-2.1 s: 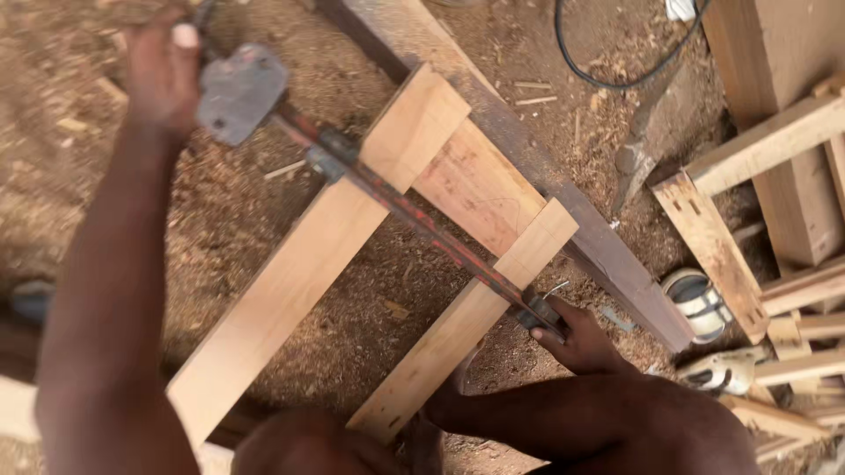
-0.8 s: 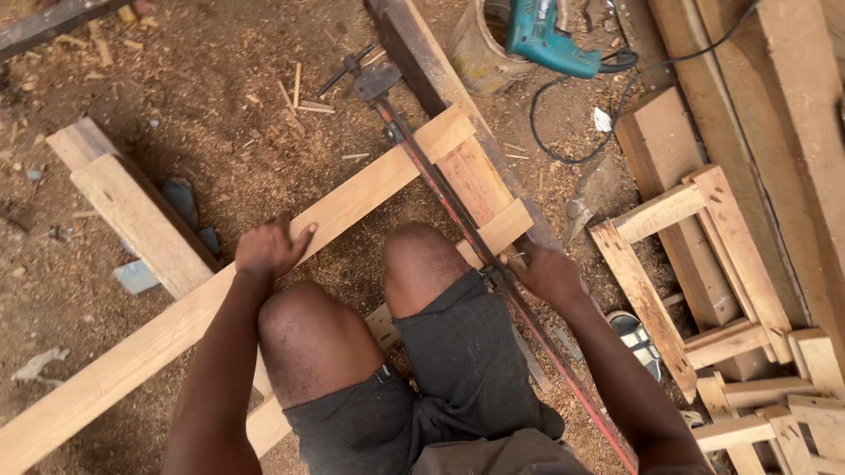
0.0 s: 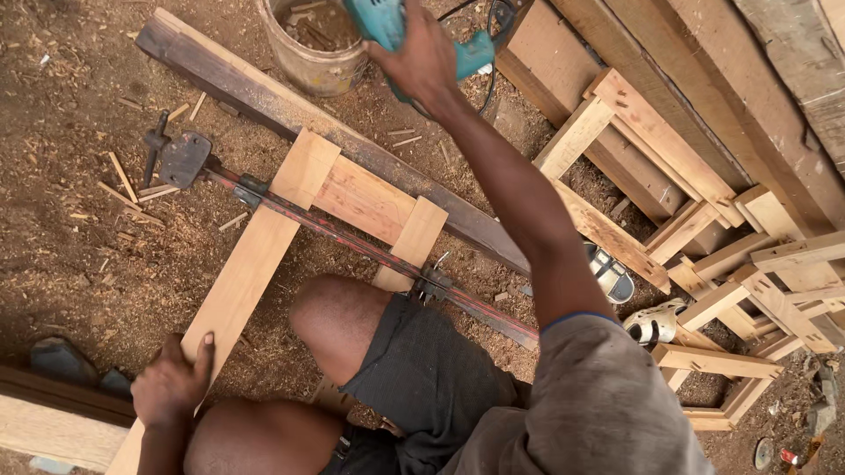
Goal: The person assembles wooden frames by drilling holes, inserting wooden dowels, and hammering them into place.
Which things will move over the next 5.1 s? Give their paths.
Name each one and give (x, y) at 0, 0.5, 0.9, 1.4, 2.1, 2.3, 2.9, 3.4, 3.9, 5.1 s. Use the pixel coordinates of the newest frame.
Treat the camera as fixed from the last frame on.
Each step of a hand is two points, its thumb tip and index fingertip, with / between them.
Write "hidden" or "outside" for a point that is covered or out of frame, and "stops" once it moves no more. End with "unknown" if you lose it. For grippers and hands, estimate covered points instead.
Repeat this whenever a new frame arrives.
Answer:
teal corded electric drill: (393, 33) (469, 262) (421, 347) (487, 450) (522, 392) (450, 355) (287, 238) (285, 236) (255, 209) (226, 190)
left hand: (208, 337)/(179, 358) (184, 346)/(165, 351) (275, 338)/(317, 305) (388, 349)/(401, 383) (433, 291)/(427, 297) (383, 277)/(391, 286) (291, 218)/(272, 231) (289, 215)/(274, 229) (312, 218)/(280, 204) (250, 194)/(250, 185)
right hand: (372, 52)/(404, 5) (462, 294)/(479, 226) (424, 389)/(424, 295) outside/(532, 415) outside/(546, 348) (512, 438)/(468, 307) (322, 285)/(301, 208) (311, 279)/(297, 208) (291, 271)/(297, 208) (265, 251)/(264, 184)

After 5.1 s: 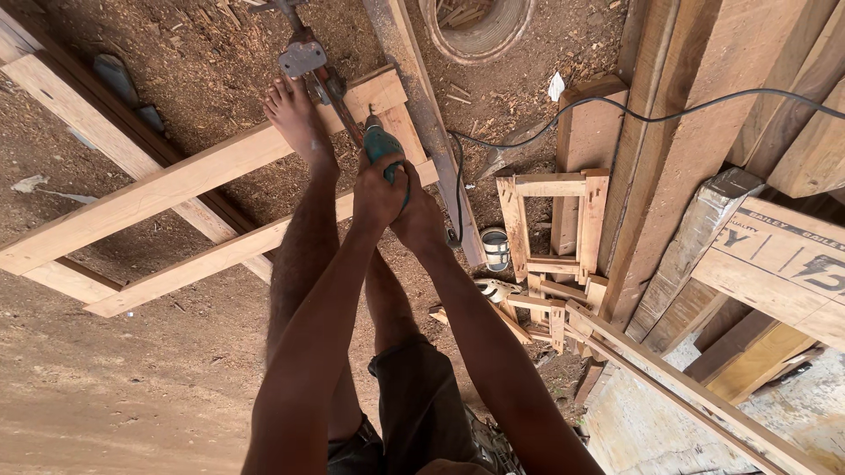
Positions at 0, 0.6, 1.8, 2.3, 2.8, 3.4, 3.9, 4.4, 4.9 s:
left hand: (400, 171)/(401, 157) (394, 171)/(399, 160) (393, 166)/(396, 156) (388, 163)/(391, 152) (390, 163)/(392, 151) (395, 165)/(390, 150) (404, 170)/(401, 155) (404, 165)/(369, 147) (398, 164)/(366, 146)

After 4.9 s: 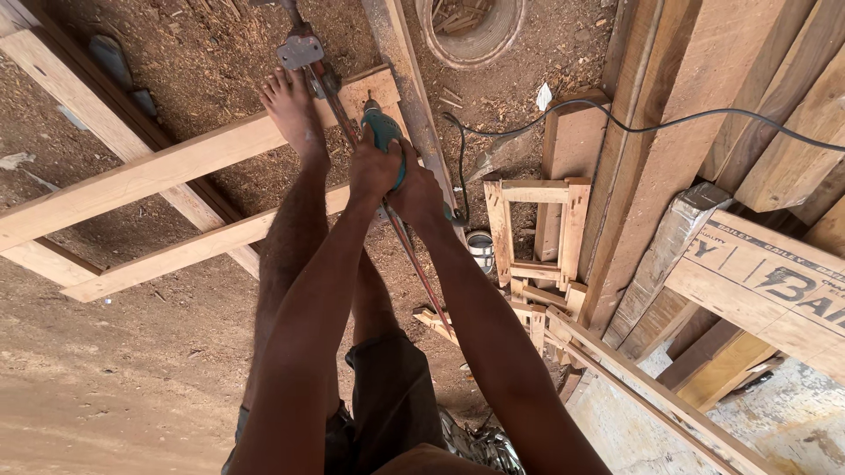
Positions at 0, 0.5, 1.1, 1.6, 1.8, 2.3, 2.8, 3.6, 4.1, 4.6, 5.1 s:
teal corded electric drill: (384, 136) (387, 141) (383, 139) (384, 136) (385, 138) (384, 138) (385, 141) (384, 141) (386, 148) (384, 187) (432, 245)
left hand: (395, 145)/(365, 127) (395, 143)/(363, 126) (394, 141)/(362, 124) (394, 141)/(362, 127) (394, 142)/(363, 128) (392, 143)/(363, 129) (391, 143)/(362, 131) (390, 138)/(363, 126) (375, 136)/(374, 126) (373, 178)/(367, 157) (434, 250)/(415, 223)
right hand: (385, 189)/(405, 137) (388, 190)/(406, 136) (387, 191)/(405, 135) (391, 188)/(405, 135) (392, 189)/(406, 136) (394, 188)/(405, 136) (398, 188)/(407, 136) (393, 182)/(402, 128) (393, 164)/(393, 132) (380, 236)/(395, 181) (434, 298)/(456, 248)

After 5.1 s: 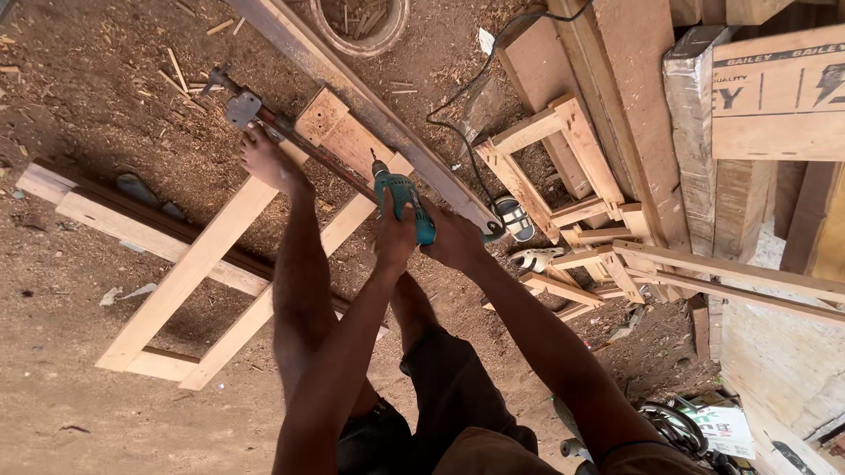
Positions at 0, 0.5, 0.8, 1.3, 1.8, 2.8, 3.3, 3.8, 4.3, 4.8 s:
teal corded electric drill: (401, 203) (409, 223) (406, 219) (406, 216) (405, 216) (396, 214) stops
left hand: (406, 207)/(381, 190) (417, 226)/(397, 211) (414, 222)/(395, 207) (413, 220)/(394, 205) (412, 217)/(383, 207) (399, 215)/(382, 218) (399, 212)/(383, 214) (399, 214)/(380, 213) (395, 215)/(376, 217) (394, 212)/(396, 219)
right hand: (422, 253)/(422, 195) (420, 262)/(429, 219) (416, 259)/(426, 216) (412, 258)/(425, 214) (414, 257)/(422, 214) (411, 253)/(416, 210) (410, 252)/(416, 208) (411, 250)/(415, 206) (413, 250)/(411, 206) (415, 248)/(407, 206)

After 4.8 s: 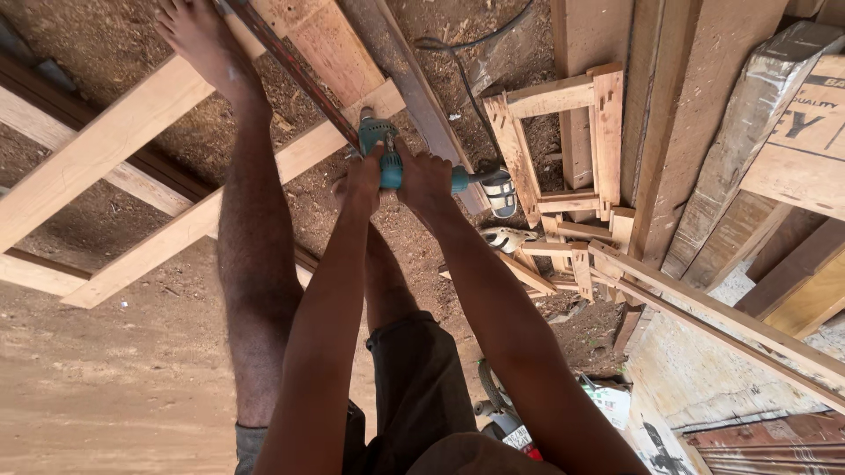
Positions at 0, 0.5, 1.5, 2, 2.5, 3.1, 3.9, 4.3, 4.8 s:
teal corded electric drill: (383, 150) (389, 155) stops
left hand: (381, 143)/(380, 152) (386, 146)/(388, 160) (409, 153)/(392, 166) (400, 153)/(388, 166) (398, 151)/(388, 164) (396, 146)/(386, 156) (397, 141)/(383, 155) (394, 141)/(383, 154) (391, 141)/(386, 162)
right hand: (400, 194)/(400, 138) (409, 200)/(407, 142) (406, 213)/(423, 155) (408, 211)/(420, 154) (408, 209)/(419, 154) (411, 206)/(417, 148) (412, 203)/(420, 146) stops

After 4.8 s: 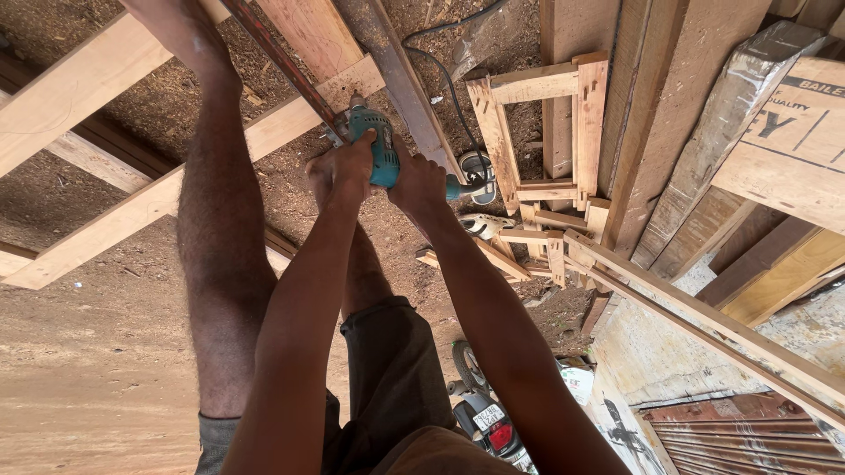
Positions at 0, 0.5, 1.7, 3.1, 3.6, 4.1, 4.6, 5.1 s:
teal corded electric drill: (376, 148) (377, 142) outside outside outside outside outside hidden
left hand: (373, 129)/(367, 151) (375, 131)/(381, 147) (434, 171)/(426, 136) (445, 131)/(432, 111) (441, 121)/(428, 105) (438, 109)/(427, 93) (343, 50)/(350, 45) (304, 72)/(319, 77)
right hand: (394, 191)/(399, 133) (397, 189)/(398, 131) outside outside unknown

